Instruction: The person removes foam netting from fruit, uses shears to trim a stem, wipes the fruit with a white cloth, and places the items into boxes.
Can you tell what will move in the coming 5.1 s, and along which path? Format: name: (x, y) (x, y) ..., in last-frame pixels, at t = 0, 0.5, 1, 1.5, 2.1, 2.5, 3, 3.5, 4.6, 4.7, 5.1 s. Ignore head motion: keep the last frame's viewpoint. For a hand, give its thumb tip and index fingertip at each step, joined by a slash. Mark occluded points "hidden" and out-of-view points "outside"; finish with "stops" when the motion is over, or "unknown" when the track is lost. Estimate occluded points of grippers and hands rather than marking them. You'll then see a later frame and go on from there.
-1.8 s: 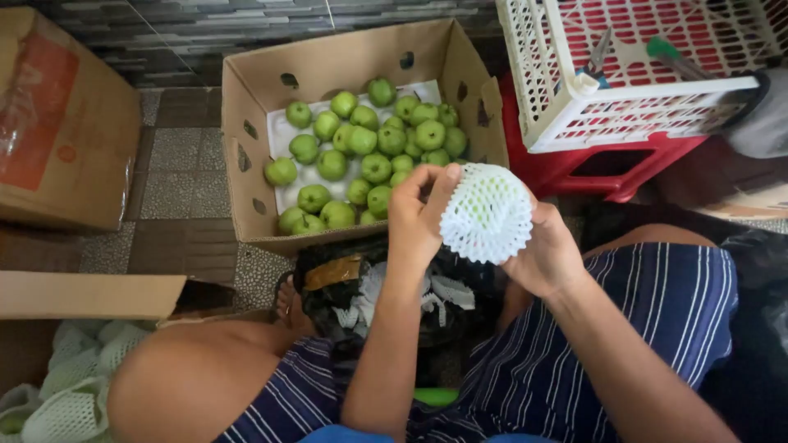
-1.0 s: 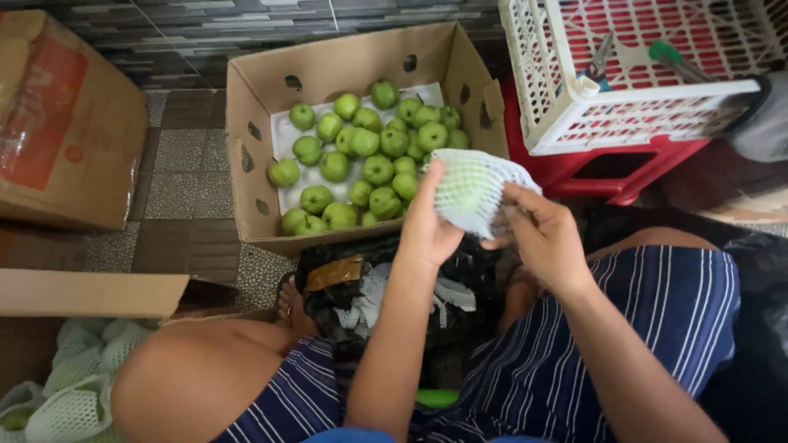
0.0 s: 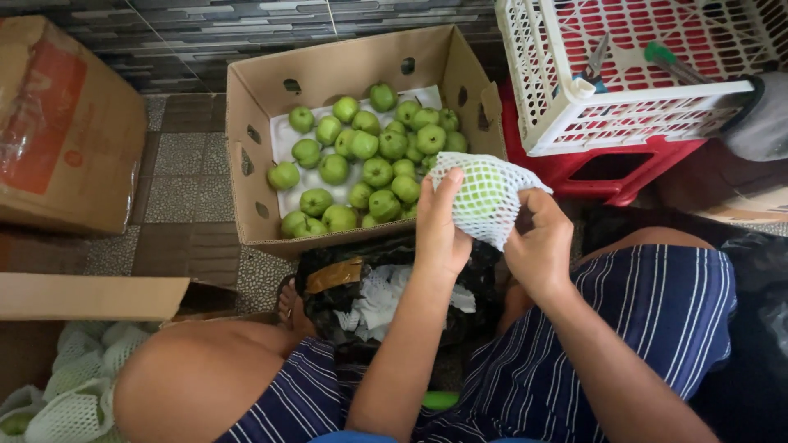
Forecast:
green guava: (478, 193) (459, 188) (486, 189) (494, 178) (488, 182) (464, 185) (465, 199) (491, 210) (429, 163) (423, 162) (395, 168)
white foam net sleeve: (485, 197) (473, 194) (496, 199) (500, 180) (495, 196) (479, 194) (472, 218) (497, 226) (446, 158) (439, 157) (413, 161)
blue-handled scissors: (593, 68) (593, 68) (593, 68) (593, 68) (593, 68) (593, 68) (593, 68) (593, 68) (602, 65) (604, 66) (676, 108)
left hand: (459, 170)/(452, 161) (448, 158)/(455, 154) (463, 168)/(453, 146) (521, 213)/(530, 201) (481, 176)/(473, 155) (457, 165)/(472, 160) (478, 217)/(475, 153) (499, 217)/(509, 189) (422, 161)/(434, 149) (415, 157)/(425, 143) (402, 159)/(390, 149)
right hand: (503, 211)/(507, 208) (502, 202)/(537, 183) (474, 211)/(496, 168) (486, 220)/(520, 160) (500, 213)/(536, 166) (515, 213)/(511, 193) (530, 186)/(520, 158) (541, 176)/(540, 176) (602, 88)/(608, 92) (597, 74)/(622, 81) (597, 136)/(617, 94)

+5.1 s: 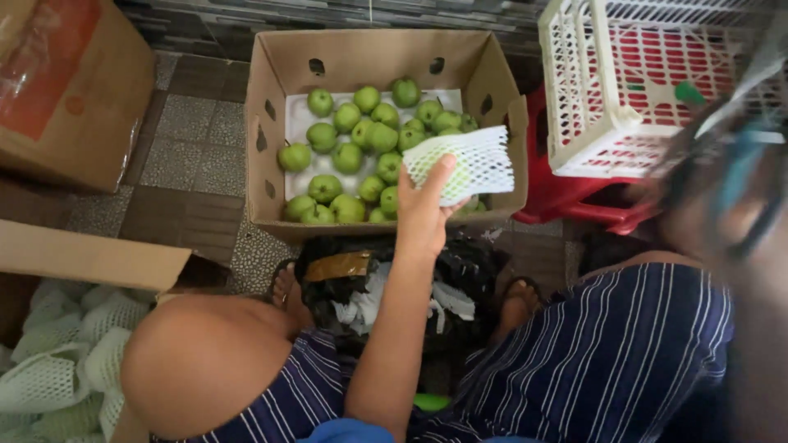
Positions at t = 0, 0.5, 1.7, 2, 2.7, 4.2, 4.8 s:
green guava: (440, 170) (461, 187) (475, 189) (476, 189) (481, 189) (495, 201) (489, 203)
white foam net sleeve: (459, 165) (482, 185) (491, 188) (494, 190) (498, 190) (511, 202) (500, 204)
blue-handled scissors: (733, 154) (520, 304) (527, 271) (533, 273) (534, 264) (543, 249) (549, 253)
left hand: (452, 162)/(433, 149) (479, 191)/(450, 162) (486, 200)/(453, 172) (495, 193)/(463, 167) (494, 197)/(463, 171) (519, 207)/(483, 173) (507, 202)/(490, 176)
right hand: (648, 168)/(673, 131) (546, 378)/(488, 293) (522, 291)/(509, 271) (534, 291)/(503, 272) (536, 286)/(502, 263) (533, 258)/(505, 248) (540, 255)/(518, 264)

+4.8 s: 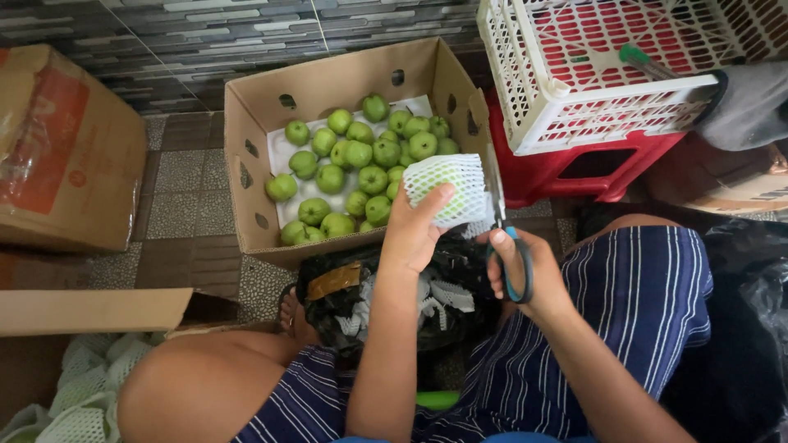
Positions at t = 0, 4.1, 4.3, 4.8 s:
blue-handled scissors: (502, 226) (564, 90) stops
left hand: (451, 186)/(436, 166) (269, 145)/(261, 143) (353, 156)/(346, 131) (362, 154)/(343, 138)
right hand: (496, 229)/(482, 243) (558, 65)/(564, 75) (601, 54)/(605, 66) (561, 93)/(573, 86)

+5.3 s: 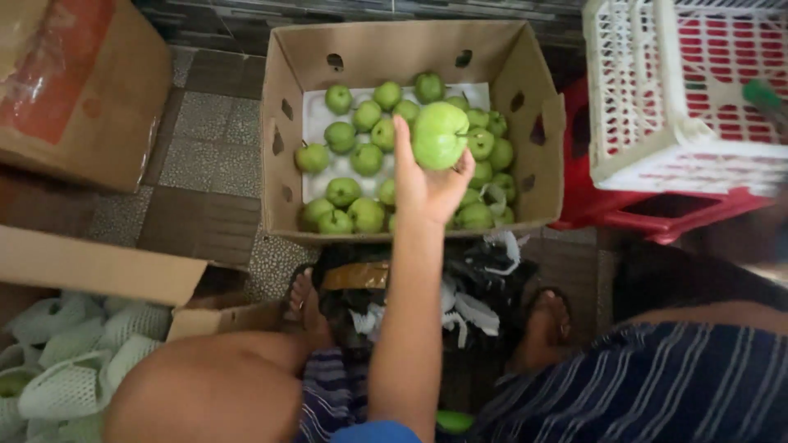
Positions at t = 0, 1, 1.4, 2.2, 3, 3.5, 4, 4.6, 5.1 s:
blue-handled scissors: (650, 155) (561, 290) (566, 304) (662, 97) (676, 109) stops
green guava: (440, 135) (525, 246) (532, 250) (473, 219) (518, 216) (490, 200) (492, 218) (463, 191) (468, 201)
left hand: (395, 116)/(432, 125) (542, 237)/(512, 194) (549, 242)/(518, 197) (434, 197)/(477, 186) (470, 187)/(512, 177) (473, 194)/(494, 170) (470, 192)/(490, 163) (450, 159)/(465, 143) (428, 173)/(465, 151)

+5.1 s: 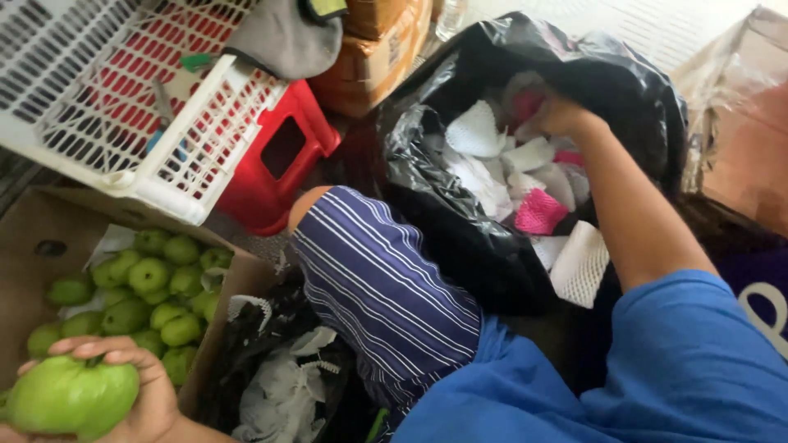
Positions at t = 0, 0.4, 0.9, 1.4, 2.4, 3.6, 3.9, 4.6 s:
green guava: (74, 395) (71, 400) (86, 387) (236, 376) (146, 395) (129, 383) (80, 397) (131, 371)
white foam net sleeve: hidden (539, 130) (555, 97) (368, 133) (55, 399) outside (85, 383) (134, 373)
left hand: (16, 430)/(25, 373) (9, 440)/(25, 377) (20, 424)/(38, 368) (184, 354)/(220, 317) (84, 412)/(63, 407) (56, 438)/outside (131, 393)/(111, 390) outside
right hand: (531, 126)/(531, 94) (552, 137)/(562, 128) (578, 85)/(568, 66) (389, 118)/(388, 108) (138, 396)/(133, 367) (125, 364)/(113, 393) (81, 351)/(56, 397) (122, 344)/(101, 372)

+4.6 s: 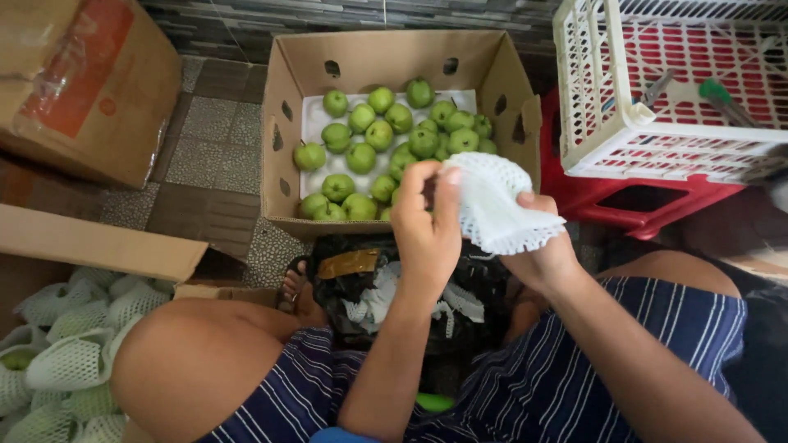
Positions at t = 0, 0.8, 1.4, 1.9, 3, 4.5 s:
green guava: (492, 199) (497, 179) (485, 160) (495, 171) (490, 182) (482, 193)
white foam net sleeve: (499, 204) (492, 177) (473, 148) (458, 171) (439, 199) (453, 149)
left hand: (454, 173)/(450, 174) (445, 175)/(452, 169) (464, 176)/(445, 145) (411, 159)/(428, 150) (416, 177)/(428, 153) (492, 187)/(498, 176)
right hand: (522, 186)/(480, 177) (542, 171)/(494, 154) (509, 169)/(516, 141) (514, 160)/(490, 160) (539, 159)/(463, 170) (506, 181)/(476, 162)

